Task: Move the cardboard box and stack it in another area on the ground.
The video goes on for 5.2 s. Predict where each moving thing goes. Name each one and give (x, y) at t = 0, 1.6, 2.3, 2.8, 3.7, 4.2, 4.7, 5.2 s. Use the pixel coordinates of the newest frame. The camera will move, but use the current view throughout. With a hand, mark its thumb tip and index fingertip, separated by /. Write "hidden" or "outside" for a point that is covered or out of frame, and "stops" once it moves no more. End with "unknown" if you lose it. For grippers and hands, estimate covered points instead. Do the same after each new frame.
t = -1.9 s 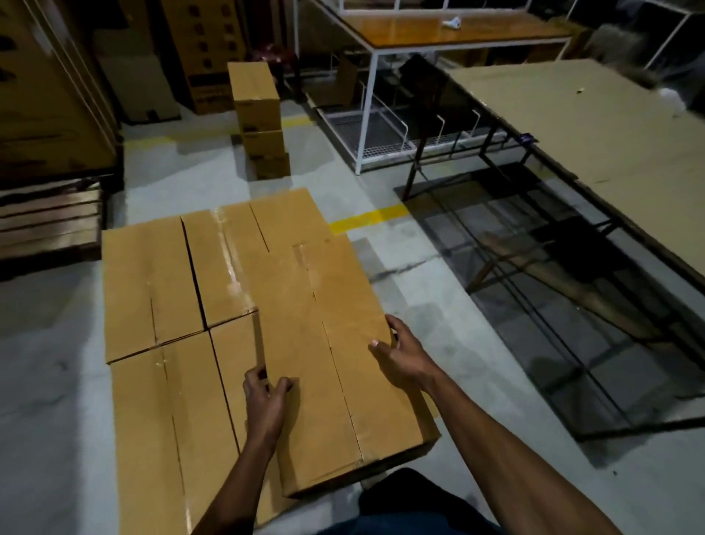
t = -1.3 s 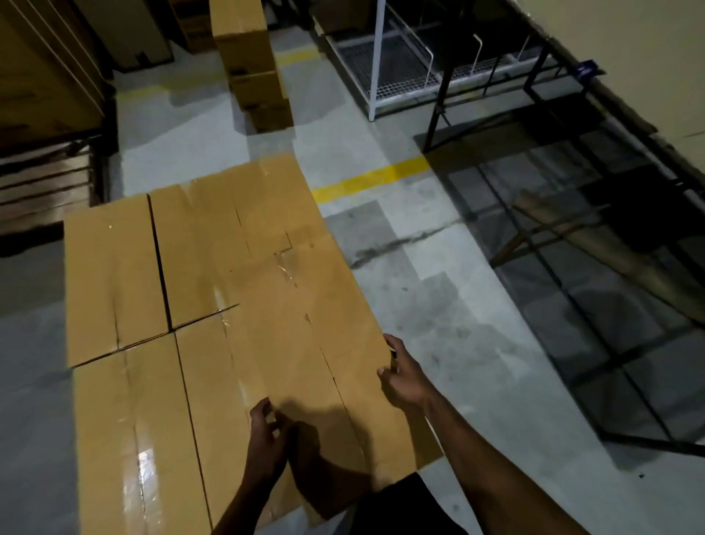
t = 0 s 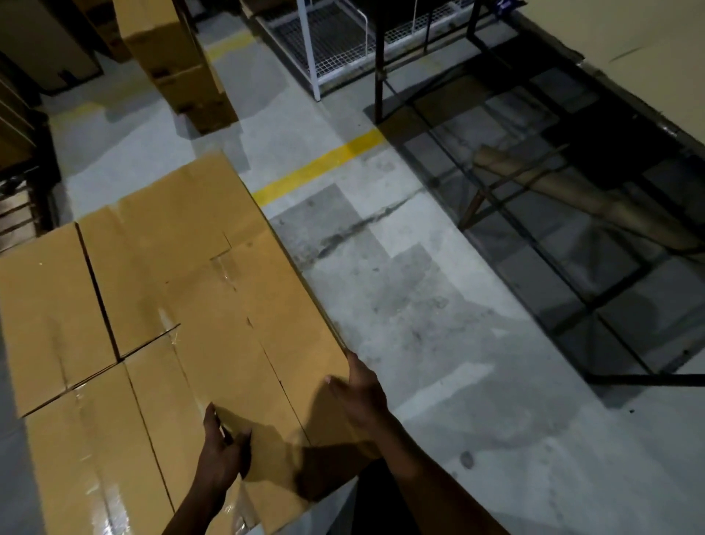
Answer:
brown cardboard box: (273, 370) hidden hidden (276, 365) (301, 333) stops

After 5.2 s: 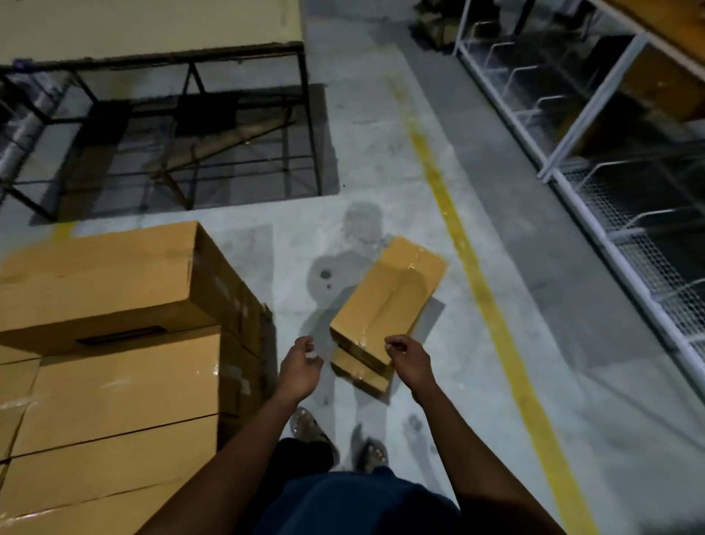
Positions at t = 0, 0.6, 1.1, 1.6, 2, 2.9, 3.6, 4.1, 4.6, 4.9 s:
brown cardboard box: (389, 300) (389, 300) (389, 300) (389, 300) (392, 296) (391, 308) (391, 270) (389, 247) (330, 253) (252, 276)
left hand: (321, 357)/(314, 340) (338, 300)/(333, 289) (345, 267)/(342, 257) (364, 292)/(360, 282) (369, 303)/(352, 291) (373, 299)/(363, 292) (365, 261)/(356, 246) (359, 239)/(342, 221) (301, 269)/(265, 257) (218, 310)/(168, 306)
right hand: (388, 346)/(383, 342) (400, 305)/(396, 302) (402, 277)/(400, 274) (411, 295)/(411, 291) (398, 317)/(408, 317) (406, 313)/(418, 308) (420, 264)/(435, 258) (429, 231)/(442, 219) (368, 224)/(368, 203) (288, 233)/(282, 206)

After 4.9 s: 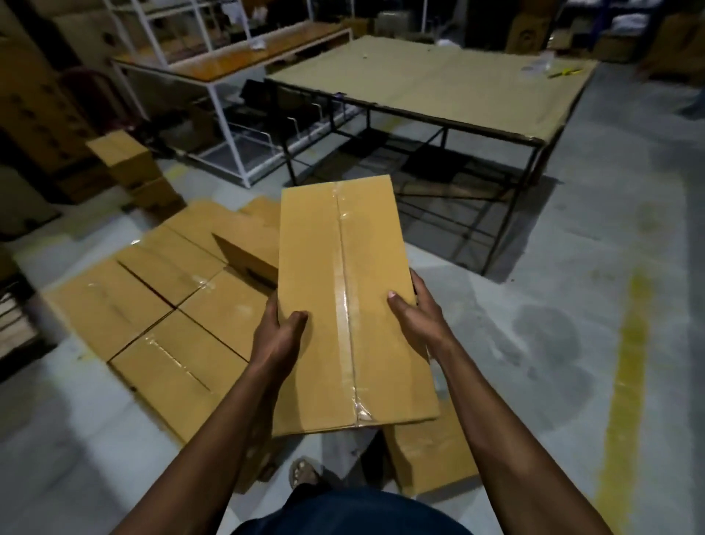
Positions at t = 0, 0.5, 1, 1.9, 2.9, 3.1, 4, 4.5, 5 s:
brown cardboard box: (347, 303) (257, 282) (195, 273) (217, 276) (233, 282) stops
left hand: (303, 310)/(281, 285) (216, 294)/(194, 281) (156, 292)/(132, 288) (191, 297)/(167, 306) (222, 315)/(194, 313) (222, 316)/(193, 313) (223, 318)/(194, 314) (221, 323)/(199, 322) (218, 326)/(197, 322)
right hand: (390, 290)/(403, 267) (290, 257)/(299, 235) (222, 246)/(229, 227) (234, 250)/(231, 239) (312, 289)/(287, 261) (314, 291)/(287, 262) (310, 292)/(285, 266) (274, 280)/(278, 265) (261, 281)/(273, 270)

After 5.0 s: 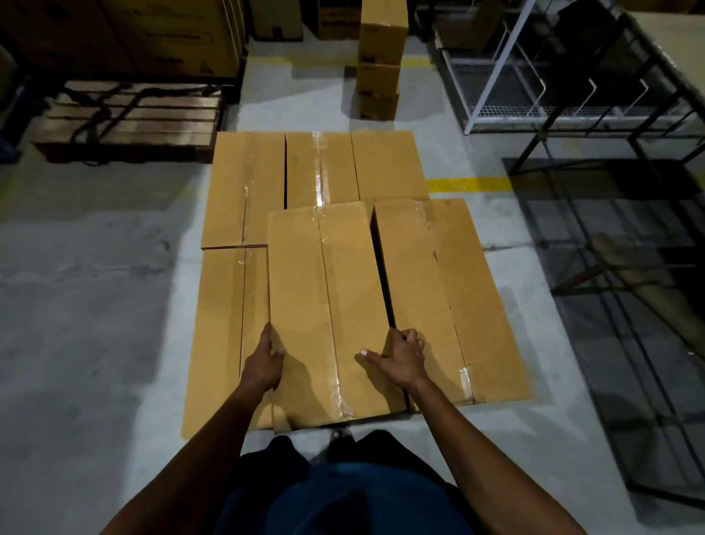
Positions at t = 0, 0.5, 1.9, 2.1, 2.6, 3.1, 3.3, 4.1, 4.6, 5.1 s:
left hand: (281, 349)/(269, 321) (280, 349)/(268, 318) (290, 355)/(274, 323) (293, 362)/(274, 333) (293, 364)/(276, 336) (291, 365)/(275, 336) (297, 373)/(274, 339) (293, 404)/(274, 360) (284, 397)/(271, 362) (286, 391)/(287, 364)
right hand: (362, 351)/(391, 335) (365, 351)/(391, 337) (392, 385)/(415, 342) (403, 424)/(421, 352) (404, 415)/(420, 355) (404, 414)/(418, 355) (399, 419)/(405, 360) (397, 412)/(393, 370) (407, 412)/(398, 380) (434, 438)/(421, 406)

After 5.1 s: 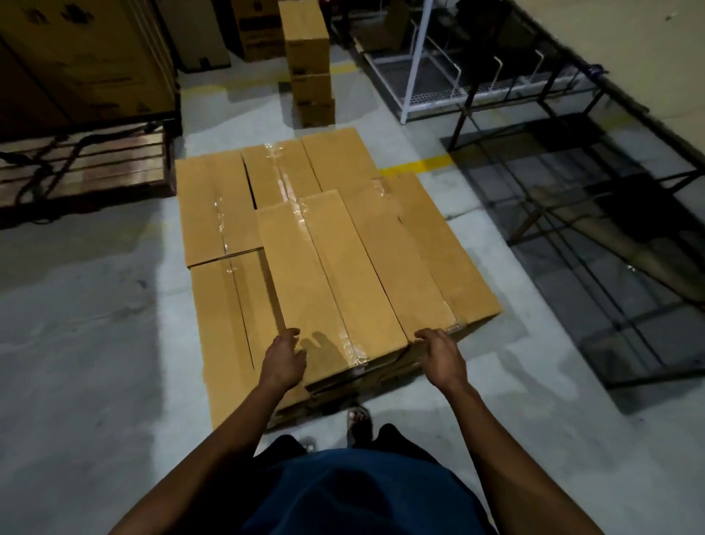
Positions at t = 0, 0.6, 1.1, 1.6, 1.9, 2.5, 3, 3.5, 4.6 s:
left hand: (303, 352)/(297, 332) (333, 422)/(338, 410) (375, 503)/(383, 479) outside outside outside/(449, 534) (437, 528)/(453, 494) outside/(447, 515) outside
right hand: (432, 356)/(416, 335) (422, 485)/(415, 465) outside outside outside outside outside outside outside

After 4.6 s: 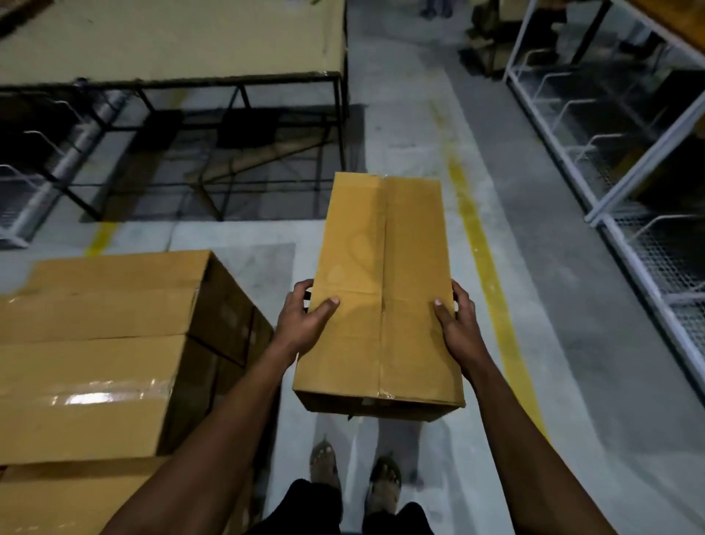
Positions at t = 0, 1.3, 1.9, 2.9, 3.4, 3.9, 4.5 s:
brown cardboard box: (382, 289) (82, 363) outside outside outside outside outside
left hand: (338, 296)/(320, 280) (3, 431)/outside outside outside outside outside outside
right hand: (438, 298)/(450, 279) (161, 315)/(173, 279) outside outside outside (22, 514)/outside (112, 465)/(80, 441)

